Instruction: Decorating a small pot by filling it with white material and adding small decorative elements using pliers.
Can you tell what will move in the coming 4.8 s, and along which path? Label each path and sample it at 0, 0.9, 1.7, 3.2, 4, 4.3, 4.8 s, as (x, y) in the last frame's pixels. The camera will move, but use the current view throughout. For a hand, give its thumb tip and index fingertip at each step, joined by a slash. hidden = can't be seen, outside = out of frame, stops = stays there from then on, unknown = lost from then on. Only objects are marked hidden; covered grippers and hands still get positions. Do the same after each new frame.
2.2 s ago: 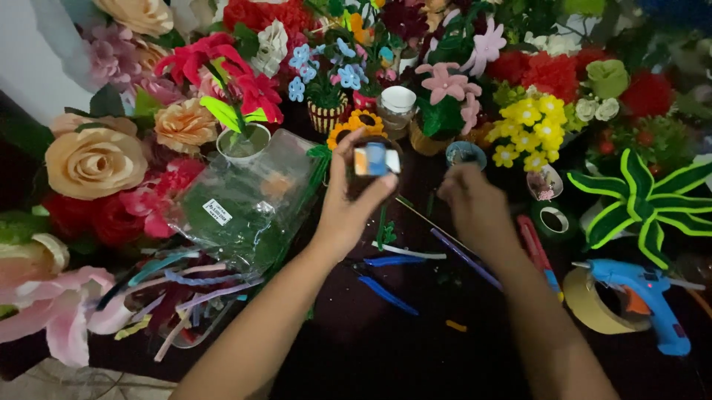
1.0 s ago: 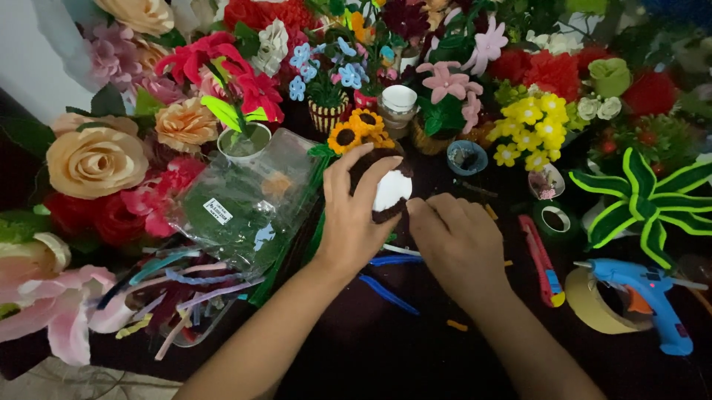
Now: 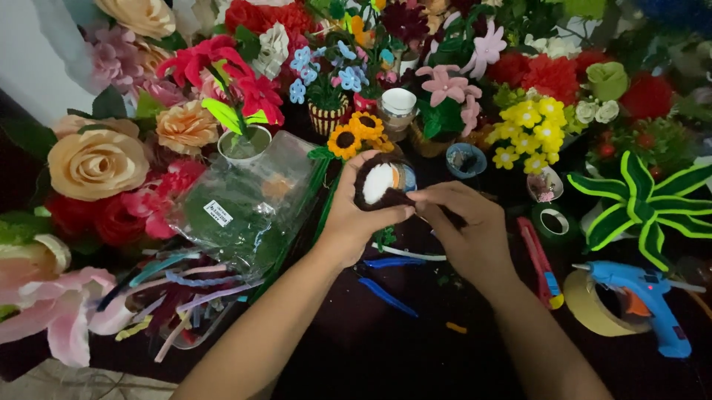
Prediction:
small brown pipe-cleaner-wrapped pot with white filling: (384, 183) (393, 191) (388, 194) (353, 173) (372, 181) stops
blue-handled pliers: (380, 277) (380, 277) (380, 277) (413, 242) (416, 222) stops
dark brown pipe cleaner: (400, 198) (400, 201) (401, 204) (406, 148) hidden hidden hidden
left hand: (410, 211)/(380, 159) (387, 177)/(387, 163) (391, 184)/(393, 165) (351, 161)/(349, 143) (381, 183)/(375, 159) stops
right hand: (421, 200)/(412, 192) (419, 203)/(411, 192) (418, 204)/(409, 196) (416, 269)/(404, 232) (421, 231)/(402, 224) (424, 225)/(404, 228) (428, 223)/(406, 232)

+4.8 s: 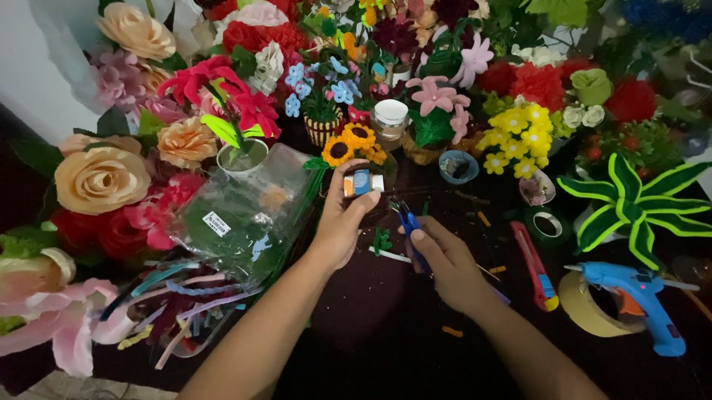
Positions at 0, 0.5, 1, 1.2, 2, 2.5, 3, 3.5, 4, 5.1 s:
small brown pipe-cleaner-wrapped pot with white filling: (364, 189) (363, 189) (357, 187) (345, 182) (368, 194) (375, 200) (370, 200) (372, 201) (377, 201) (362, 190)
blue-handled pliers: (409, 228) (409, 228) (411, 227) (378, 268) (377, 287) stops
left hand: (373, 190)/(366, 167) (374, 190)/(366, 168) (369, 186)/(357, 162) (352, 184)/(344, 156) (385, 203)/(366, 163) (391, 207)/(381, 172) (388, 206)/(365, 172) (396, 210)/(367, 173) (402, 212)/(378, 173) (367, 184)/(368, 158)
right hand: (419, 228)/(399, 237) (420, 228)/(399, 239) (410, 237)/(402, 230) (376, 289)/(390, 253) (399, 199)/(390, 202) (397, 203)/(388, 209) (401, 206)/(407, 204) (394, 213)/(395, 208) (396, 210)/(399, 214) (412, 216)/(414, 211)

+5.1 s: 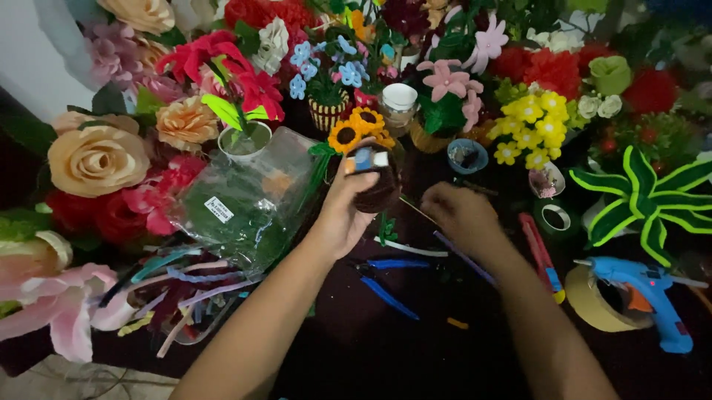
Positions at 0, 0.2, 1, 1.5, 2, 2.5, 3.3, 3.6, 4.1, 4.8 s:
small brown pipe-cleaner-wrapped pot with white filling: (372, 177) (380, 174) (387, 192) (398, 203) (384, 188) (389, 191) (383, 185) (383, 183) (393, 194) (394, 196)
left hand: (378, 171)/(378, 144) (409, 195)/(368, 143) (406, 211)/(395, 152) (407, 230)/(410, 167) (392, 202)/(389, 145) (391, 202)/(396, 152) (407, 203)/(383, 149) (413, 206)/(384, 151) (391, 170)/(396, 162) (409, 183)/(400, 171)
right hand: (420, 205)/(422, 200) (456, 175)/(455, 169) (422, 216)/(409, 211) (423, 229)/(407, 217) (434, 214)/(423, 183) (421, 213)/(415, 201) (423, 209)/(407, 195) (423, 200)/(412, 189) (423, 203)/(416, 193) (423, 202)/(416, 199)

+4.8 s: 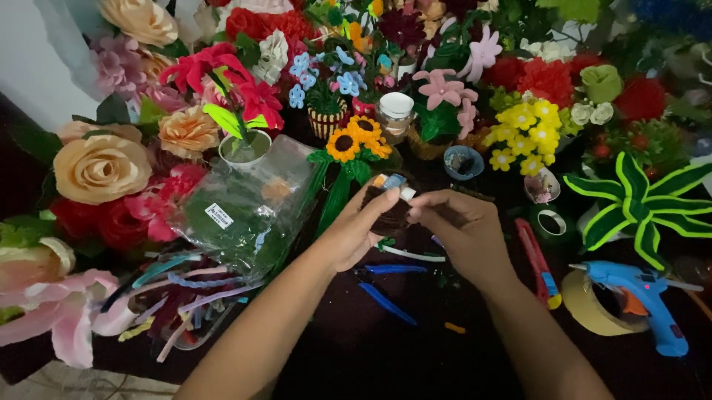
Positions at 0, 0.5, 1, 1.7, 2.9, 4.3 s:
small brown pipe-cleaner-wrapped pot with white filling: (389, 202) (380, 192) (389, 198) (387, 190) (392, 190) (366, 182)
left hand: (403, 189)/(395, 177) (394, 187)/(393, 179) (388, 188)/(390, 172) (404, 201)/(384, 160) (409, 203)/(393, 161) (357, 172)/(371, 147)
right hand: (417, 208)/(410, 205) (426, 196)/(424, 188) (415, 202)/(408, 207) (417, 200)/(412, 203) (419, 202)/(409, 201) (516, 161)/(512, 149)

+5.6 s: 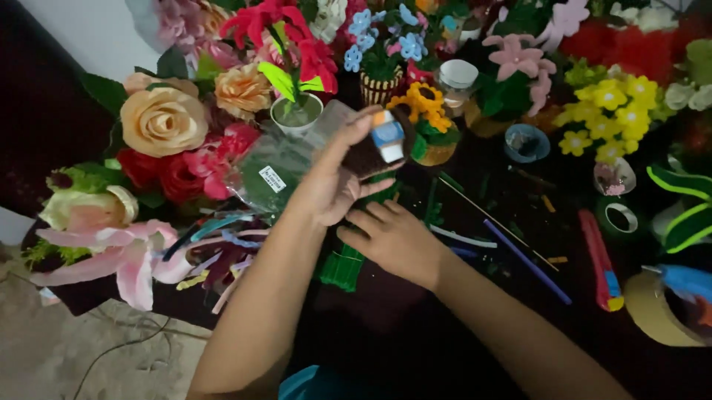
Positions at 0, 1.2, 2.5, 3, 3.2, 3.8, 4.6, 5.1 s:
small brown pipe-cleaner-wrapped pot with white filling: (377, 142) (384, 161) (447, 168) (451, 173) (452, 173) (436, 153) (446, 170) (451, 168)
left hand: (364, 122)/(378, 108) (406, 151)/(393, 128) (462, 179)/(472, 127) (462, 182)/(476, 136) (464, 181)/(475, 136) (461, 179)/(436, 116) (439, 151)/(447, 138) (459, 149)/(456, 131)
right hand: (346, 246)/(343, 229) (592, 250)/(566, 218) (491, 202)/(489, 190) (476, 196)/(485, 198) (477, 190)/(488, 198) (481, 184)/(472, 169) stops

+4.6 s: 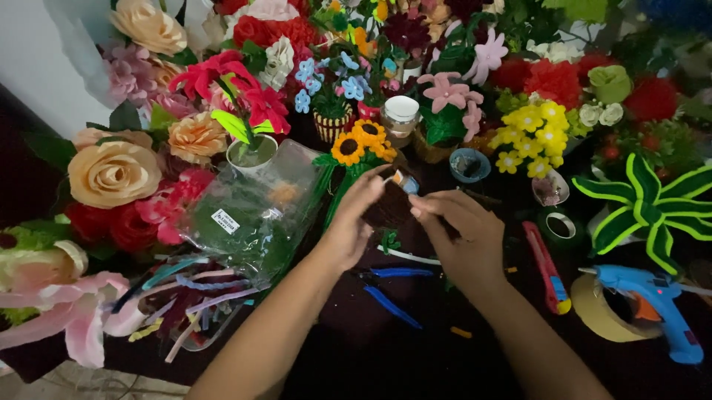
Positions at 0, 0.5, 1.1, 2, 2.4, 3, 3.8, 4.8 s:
small brown pipe-cleaner-wrapped pot with white filling: (392, 198) (393, 196) (390, 201) (351, 172) (366, 176) (370, 177) (341, 171) (381, 186)
blue-handled pliers: (387, 286) (387, 286) (387, 286) (387, 276) (409, 225) (415, 222) (375, 274) (381, 282)
left hand: (380, 182)/(391, 169) (393, 180)/(396, 162) (395, 188)/(383, 175) (352, 166)/(344, 142) (373, 174)/(359, 146) (378, 178)/(363, 149) (342, 165)/(332, 143) (393, 189)/(371, 151)
right hand: (416, 210)/(412, 198) (417, 207)/(411, 198) (420, 209)/(409, 200) (391, 299)/(388, 253) (412, 241)/(395, 221) (416, 231)/(402, 220) (370, 291)/(386, 255) (407, 191)/(398, 196)

